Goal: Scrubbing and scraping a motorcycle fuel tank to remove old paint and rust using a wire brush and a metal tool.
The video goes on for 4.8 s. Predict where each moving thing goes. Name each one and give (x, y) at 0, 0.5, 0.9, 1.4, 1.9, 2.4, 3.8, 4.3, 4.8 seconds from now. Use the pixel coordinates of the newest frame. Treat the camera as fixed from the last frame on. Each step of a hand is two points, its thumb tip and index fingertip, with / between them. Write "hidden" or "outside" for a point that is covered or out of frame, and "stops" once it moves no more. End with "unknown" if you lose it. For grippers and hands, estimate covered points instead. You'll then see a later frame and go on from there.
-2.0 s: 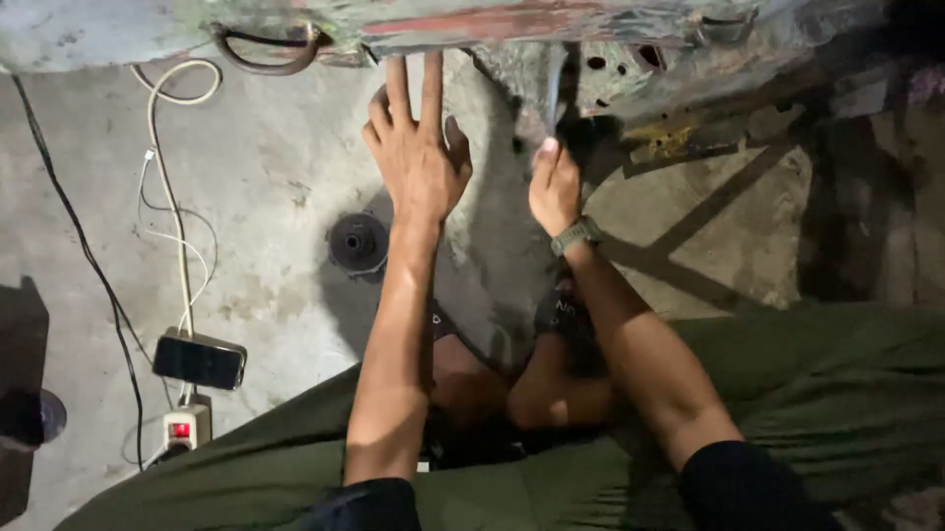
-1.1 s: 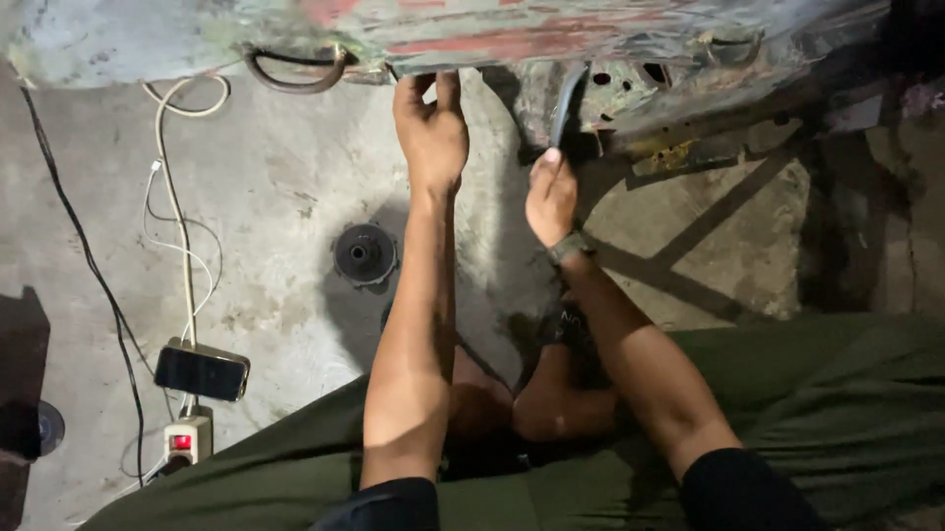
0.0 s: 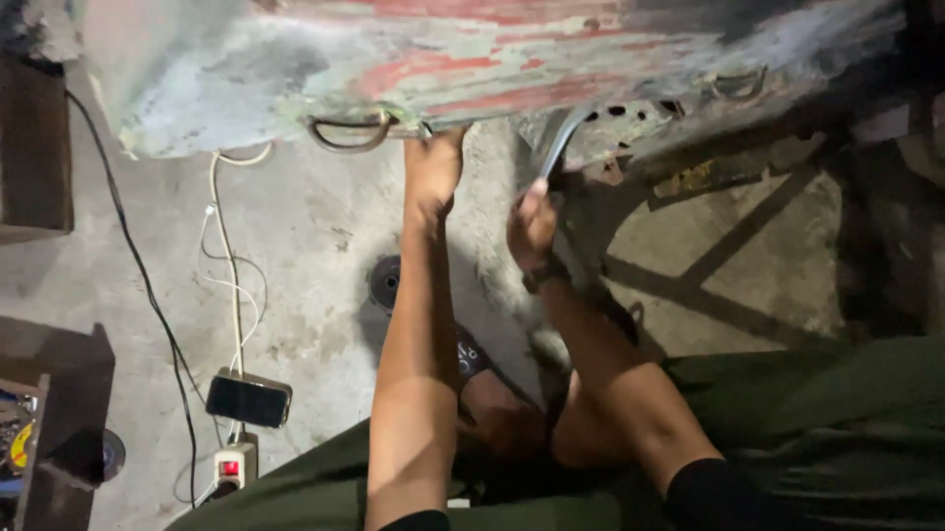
wire brush with red handle: (551, 161) (535, 175) (541, 161) (563, 151) (543, 169) (561, 150) (539, 162) (544, 167) (558, 138)
right hand: (527, 194)/(524, 193) (507, 199)/(510, 205) (510, 202)/(508, 203) (544, 178)/(508, 203) (528, 200)/(512, 220) (546, 174)/(503, 207) (535, 189)/(498, 218) (528, 195)/(512, 211) (543, 193)/(527, 208)

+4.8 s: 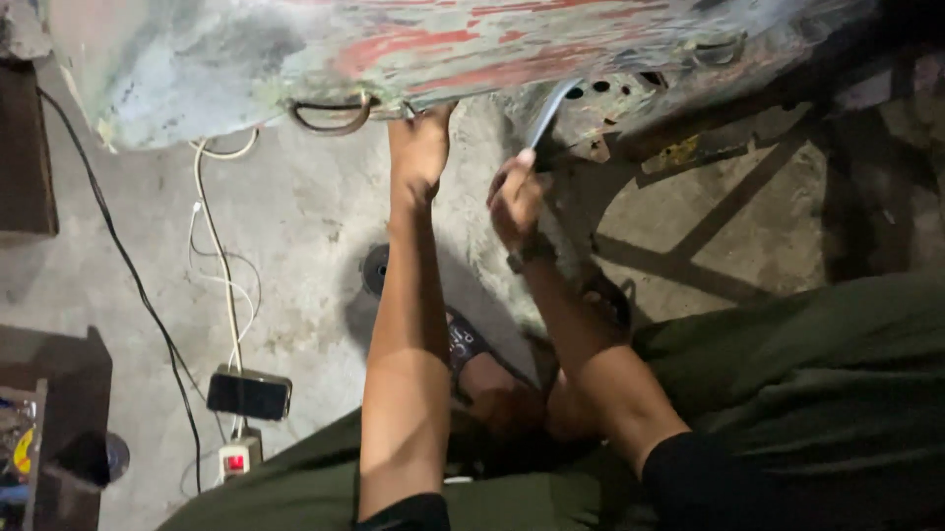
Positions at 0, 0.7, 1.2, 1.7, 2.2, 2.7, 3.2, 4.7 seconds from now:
wire brush with red handle: (539, 131) (508, 173) (528, 155) (522, 141) (538, 124) (530, 113) (553, 111) (532, 125)
left hand: (461, 105)/(441, 83) (451, 99)/(438, 81) (425, 131)/(424, 120) (339, 133)/(350, 129) (345, 125)/(339, 134) (349, 127)/(349, 137) (352, 127)/(351, 129) (296, 314)/(255, 345)
right hand: (527, 186)/(512, 202) (495, 224)/(496, 233) (522, 188)/(501, 213) (535, 175)/(528, 195) (557, 144)/(572, 150) (554, 134)/(575, 146) (576, 133)/(599, 146) (559, 140)/(574, 149)

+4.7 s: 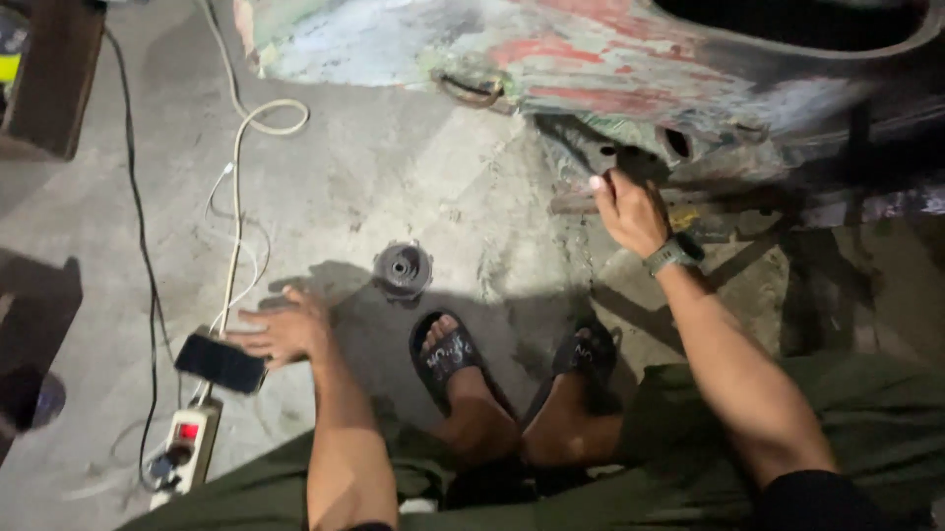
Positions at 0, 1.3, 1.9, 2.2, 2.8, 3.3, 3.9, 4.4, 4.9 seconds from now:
wire brush with red handle: (579, 159) (581, 151) (575, 153) (580, 149) (581, 140) stops
left hand: (292, 280)/(242, 301) (509, 180)/(438, 128) (488, 160)/(455, 106) (427, 150)/(420, 108) (448, 158)/(457, 144) (441, 156)/(454, 142) (472, 102)/(472, 113) (465, 86)/(460, 109) (466, 83)/(459, 109)
right hand: (600, 178)/(610, 190) (606, 177)/(610, 181) (597, 178)/(606, 190) (600, 174)/(611, 188) (602, 165)/(616, 176) (613, 161)/(626, 172) (602, 161)/(617, 168) (597, 163)/(612, 171) (603, 163)/(619, 171)

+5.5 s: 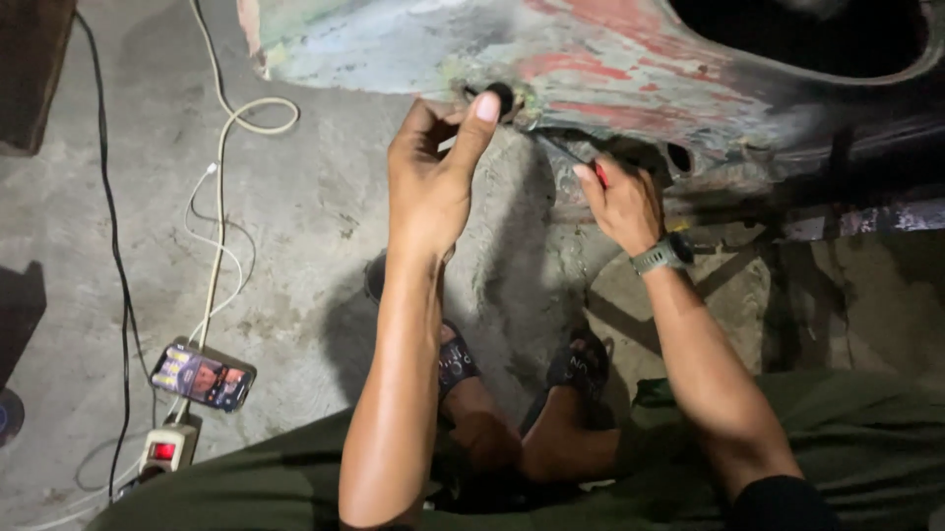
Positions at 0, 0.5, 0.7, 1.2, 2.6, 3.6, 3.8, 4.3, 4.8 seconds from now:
wire brush with red handle: (570, 155) (581, 163) (594, 166) (635, 268) (758, 225) (725, 202) (646, 240) (679, 222) (704, 214)
left hand: (488, 115)/(474, 132) (503, 108)/(481, 117) (500, 101)/(486, 131) (516, 182)/(492, 175) (708, 123)/(669, 113) (726, 120)/(686, 96) (717, 122)/(680, 97) (720, 125)/(681, 103) (734, 120)/(688, 99)
right hand: (583, 175)/(596, 183) (596, 187)/(610, 187) (619, 186)/(636, 194) (698, 285)/(713, 258) (716, 254)/(699, 254) (687, 238)/(682, 218) (639, 262)/(609, 261) (656, 247)/(626, 252) (677, 237)/(645, 241)

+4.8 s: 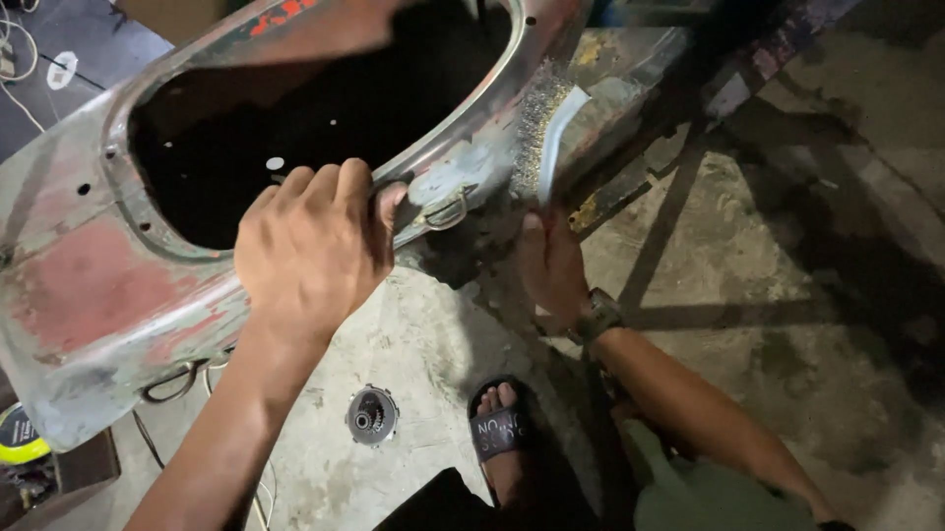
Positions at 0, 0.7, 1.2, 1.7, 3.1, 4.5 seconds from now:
wire brush with red handle: (548, 170) (548, 174) (531, 193) (520, 218) (521, 222) (515, 240)
right hand: (532, 219)/(525, 231) (539, 227)/(520, 236) (520, 246)/(512, 251) (513, 248)/(507, 264) (506, 266)/(507, 257) (501, 278)/(497, 285)

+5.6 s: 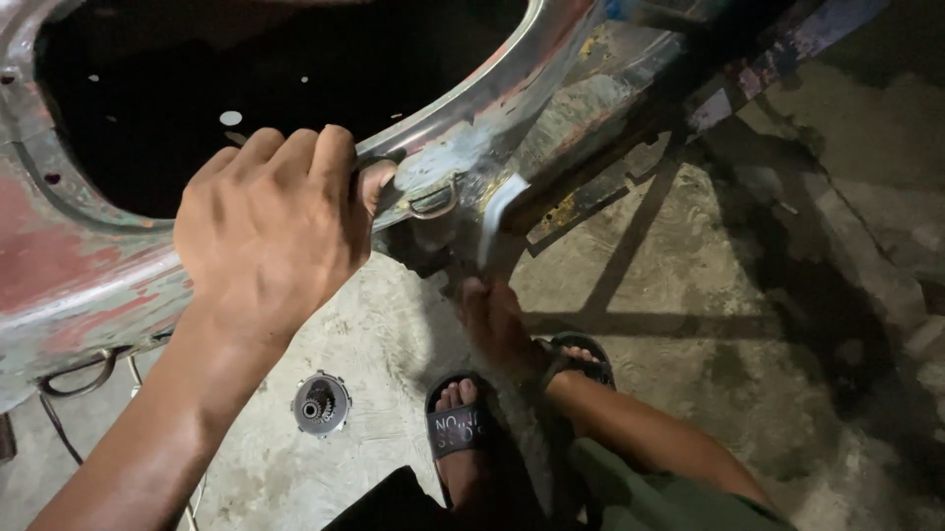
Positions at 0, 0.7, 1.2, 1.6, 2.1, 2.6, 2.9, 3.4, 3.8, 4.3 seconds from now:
wire brush with red handle: (486, 243) (495, 231) (504, 231) (509, 233) (517, 220) (499, 238) (499, 229) (482, 242) (487, 230) (479, 238)
left hand: (391, 142)/(328, 175) (395, 143)/(332, 175) (398, 169)/(339, 173) (372, 213)/(356, 169) (371, 201)/(350, 160) (377, 192)/(342, 178) (374, 186)/(339, 176) (373, 180)/(335, 166) (370, 179)/(329, 166) (369, 178)/(323, 165)
right hand: (472, 283)/(468, 314) (474, 272)/(465, 299) (481, 274)/(472, 296) (489, 273)/(482, 295) (491, 259)/(481, 287) (474, 283)/(463, 308) (476, 273)/(462, 308) (463, 282)/(448, 299) (467, 272)/(460, 306) (461, 280)/(457, 296)

